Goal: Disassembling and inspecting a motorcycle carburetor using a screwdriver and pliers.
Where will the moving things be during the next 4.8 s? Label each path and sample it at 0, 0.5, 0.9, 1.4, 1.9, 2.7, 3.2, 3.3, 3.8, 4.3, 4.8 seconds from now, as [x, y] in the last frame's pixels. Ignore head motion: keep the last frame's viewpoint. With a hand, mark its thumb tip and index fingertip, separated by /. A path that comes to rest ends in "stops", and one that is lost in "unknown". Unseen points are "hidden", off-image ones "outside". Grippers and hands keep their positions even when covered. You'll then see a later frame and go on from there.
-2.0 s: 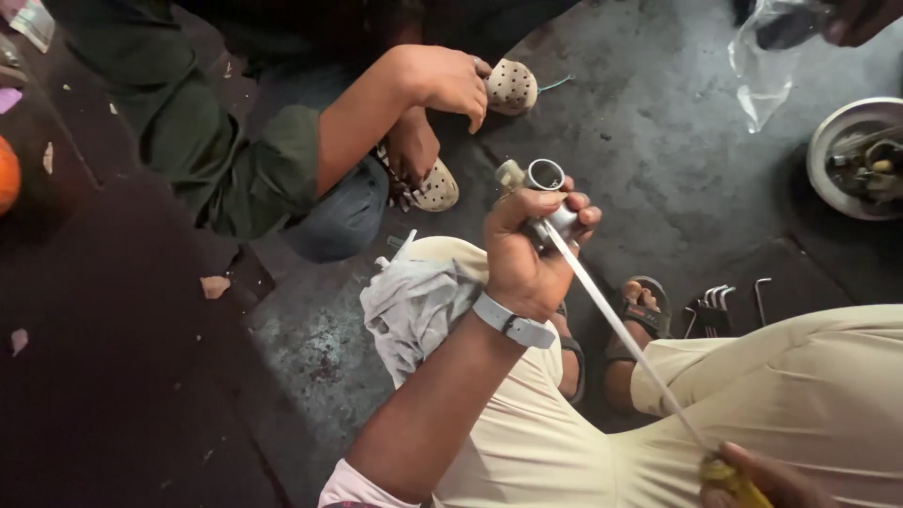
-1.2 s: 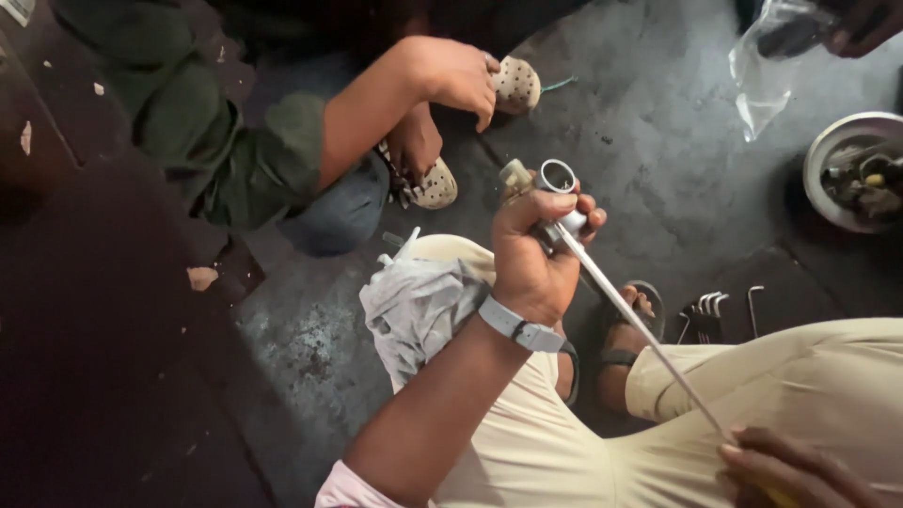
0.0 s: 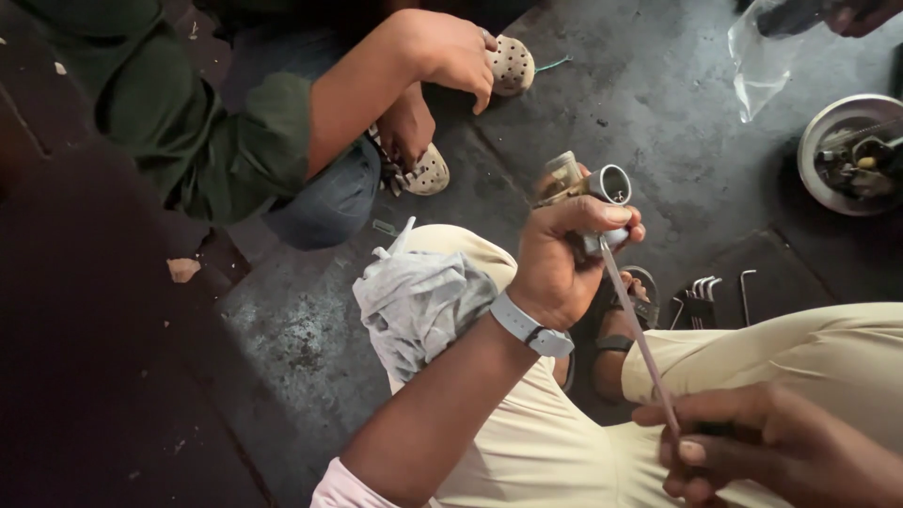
metal carburetor body: [590, 190] [592, 191] [595, 190] [603, 190] [605, 189] [599, 194] [595, 196] [599, 194] [682, 248] [616, 199] [609, 220]
long yellow-handled screwdriver: [650, 367] [657, 366] [665, 366] [666, 364] [669, 365] [678, 374] hidden hidden hidden hidden hidden
metal carburetor float bowl: [604, 240] [604, 242] [611, 240] [611, 238] [612, 236] [607, 239] [606, 242] [606, 242] [622, 237] [640, 232] hidden
left hand: [612, 214]/[590, 183] [613, 209]/[590, 179] [628, 199]/[600, 184] [605, 200]/[603, 178] [609, 195]/[607, 185] [607, 195]/[600, 191] [598, 196]/[597, 186] [604, 202]/[595, 186] [724, 265]/[681, 201] [576, 182]/[599, 182] [577, 202]/[587, 195]
right hand: [680, 450]/[663, 430] [690, 448]/[670, 430] [700, 450]/[677, 436] [706, 447]/[682, 434] [708, 466]/[711, 435] [725, 473]/[728, 432] unknown

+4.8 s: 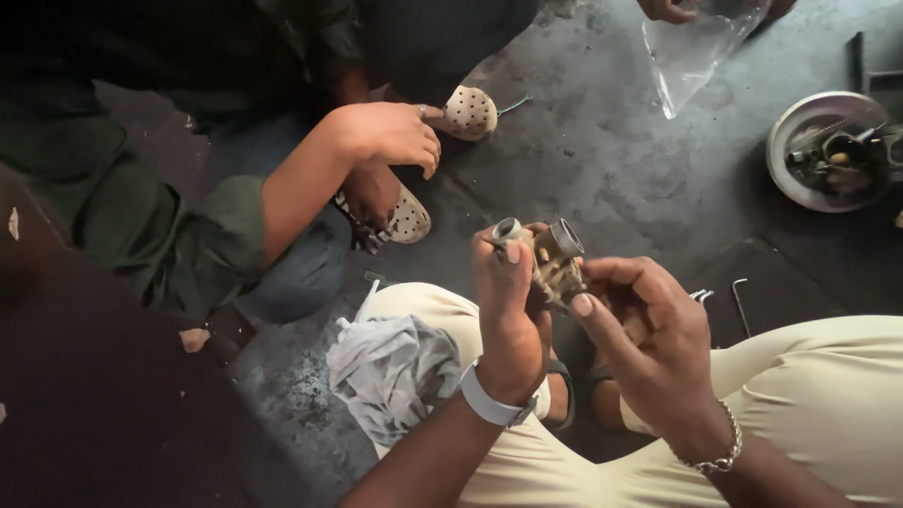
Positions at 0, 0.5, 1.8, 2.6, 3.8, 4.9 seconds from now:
metal carburetor body: [545, 258] [542, 261] [549, 261] [550, 263] [527, 249] [606, 280]
left hand: [508, 247]/[525, 234] [514, 253]/[518, 231] [519, 250]/[529, 232] [527, 248]/[534, 233] [480, 232]/[509, 228] [670, 303]/[620, 260]

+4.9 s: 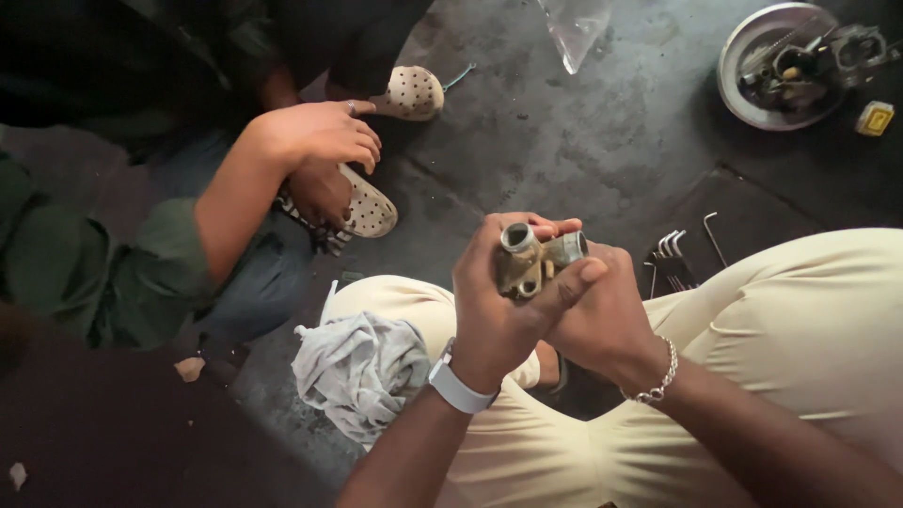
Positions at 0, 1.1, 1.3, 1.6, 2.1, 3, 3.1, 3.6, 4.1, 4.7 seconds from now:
metal carburetor body: [533, 258] [529, 245] [529, 244] [525, 241] [513, 237] [478, 269] [469, 259] [454, 270] [463, 254] [436, 258]
red-handled pliers: hidden hidden hidden hidden hidden hidden hidden [779, 329] [732, 317] [584, 280]
metal carburetor float bowl: hidden hidden hidden hidden [522, 270] [490, 301] [480, 290] [462, 308] [469, 295] [451, 301]
left hand: [595, 273]/[547, 234] [585, 243]/[546, 228] [585, 242]/[546, 229] [573, 244]/[535, 234] [508, 207]/[513, 216] [481, 256]/[479, 251] [456, 241]/[472, 236] [434, 243]/[467, 243] [419, 214]/[468, 230] [402, 226]/[462, 243]
right hand: [519, 289]/[530, 273] [528, 275]/[534, 268] [526, 268]/[532, 264] [533, 253]/[533, 257] [746, 148]/[740, 164] [852, 71]/[859, 59] [857, 192]/[867, 181] [741, 340]/[798, 346] [780, 320]/[786, 306] [556, 297]/[556, 279]

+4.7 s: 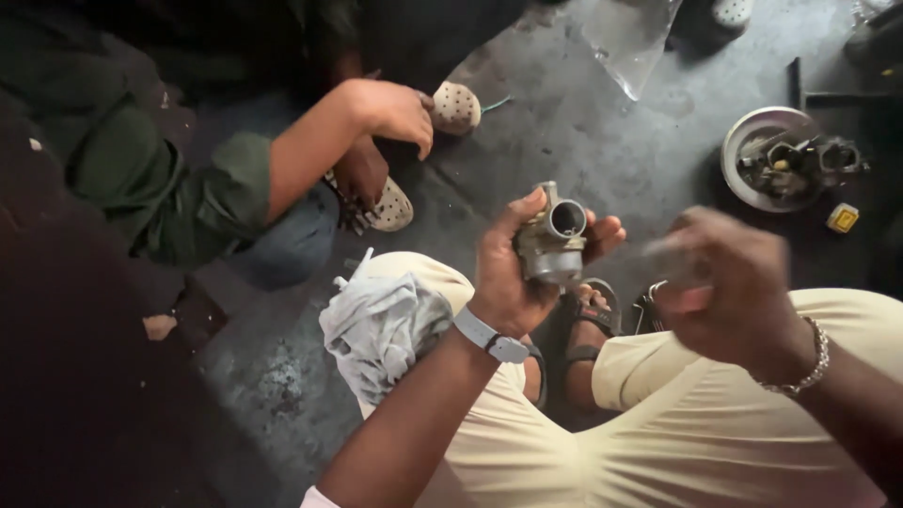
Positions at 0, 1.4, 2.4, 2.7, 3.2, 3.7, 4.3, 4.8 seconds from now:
metal carburetor body: [553, 226] [561, 220] [560, 227] [559, 227] [565, 225] [575, 244] [571, 229] [574, 227]
red-handled pliers: [680, 268] [652, 267] [757, 278] [611, 372] [615, 374] [679, 292] [623, 357] [627, 349]
metal carburetor float bowl: [557, 267] [560, 264] [553, 266] [553, 265] [559, 268] [561, 288] [565, 268] [566, 268]
left hand: [528, 192]/[581, 216] [512, 183]/[596, 199] [550, 218]/[569, 209] [540, 209]/[558, 204] [548, 214]/[568, 207] [545, 231]/[592, 215] [544, 201]/[574, 210] [542, 199]/[574, 208]
right hand: [645, 282]/[656, 263] [674, 284]/[680, 257] [660, 333]/[669, 300] [632, 362]/[638, 336] [640, 363]/[646, 339] [657, 324]/[683, 303] [657, 364]/[654, 340] [648, 349]/[659, 325]

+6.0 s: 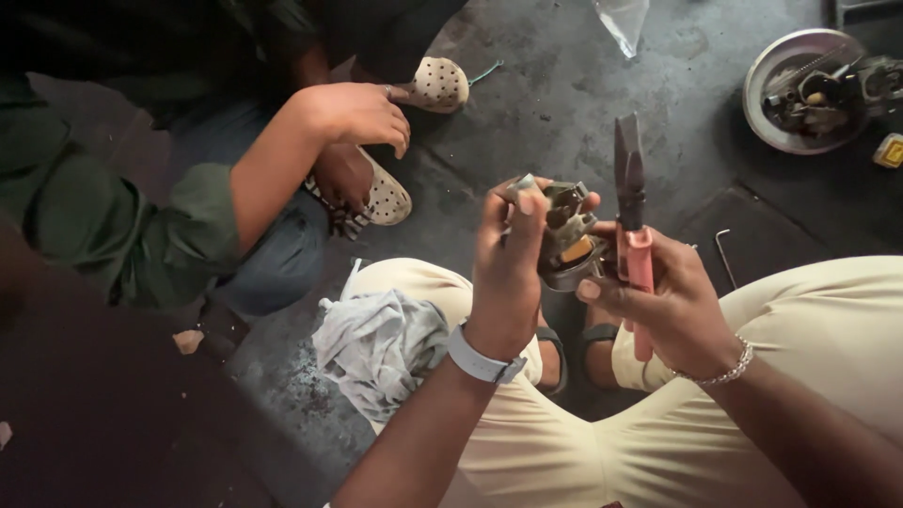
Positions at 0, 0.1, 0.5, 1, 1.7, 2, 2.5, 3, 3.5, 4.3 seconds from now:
metal carburetor body: [559, 217] [555, 215] [550, 221] [525, 217] [505, 209] [499, 203] [584, 277] [574, 275] [556, 221] [568, 247]
red-handled pliers: [634, 233] [632, 231] [642, 232] [653, 240] [715, 225] [720, 220] [680, 198] [690, 195] [686, 198] [685, 202]
metal carburetor float bowl: [576, 271] [574, 268] [577, 267] [572, 268] [611, 274] [630, 252] [653, 215] [663, 215] [659, 222] [656, 222]
left hand: [530, 197]/[549, 186] [515, 196]/[542, 187] [532, 210]/[524, 181] [445, 189]/[513, 179] [421, 186]/[510, 174] [428, 186]/[508, 169] [642, 337]/[562, 226] [475, 216]/[540, 193] [464, 207]/[540, 189] [479, 219]/[552, 217]
right hand: [585, 288]/[588, 233] [583, 290]/[584, 234] [590, 289]/[591, 231] [593, 298]/[588, 232] [644, 302]/[621, 228] [668, 303]/[661, 213] [654, 235]/[693, 227] [662, 232]/[677, 208] [656, 248]/[669, 219] [661, 258]/[664, 217]

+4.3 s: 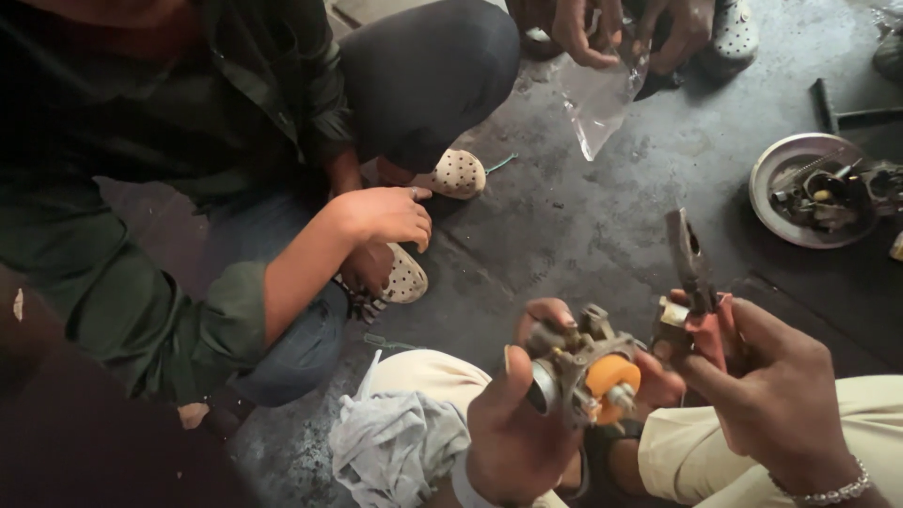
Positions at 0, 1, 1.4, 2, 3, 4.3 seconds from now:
metal carburetor body: [586, 373] [541, 349] [539, 348] [519, 329] [521, 319] [532, 319]
red-handled pliers: [701, 303] [739, 11] [654, 31] [659, 363] [601, 410] [603, 421]
metal carburetor float bowl: [673, 322] [676, 53] [619, 83] hidden hidden hidden
left hand: [498, 341]/[569, 337] [521, 327]/[548, 334] [507, 321]/[553, 324] [487, 316]/[500, 300] [452, 289]/[536, 292] [454, 290]/[543, 287]
right hand: [680, 360]/[681, 316] [687, 75]/[698, 26] [644, 91]/[681, 61] [686, 400]/[673, 384] [626, 482]/[608, 436] [614, 480]/[593, 439]

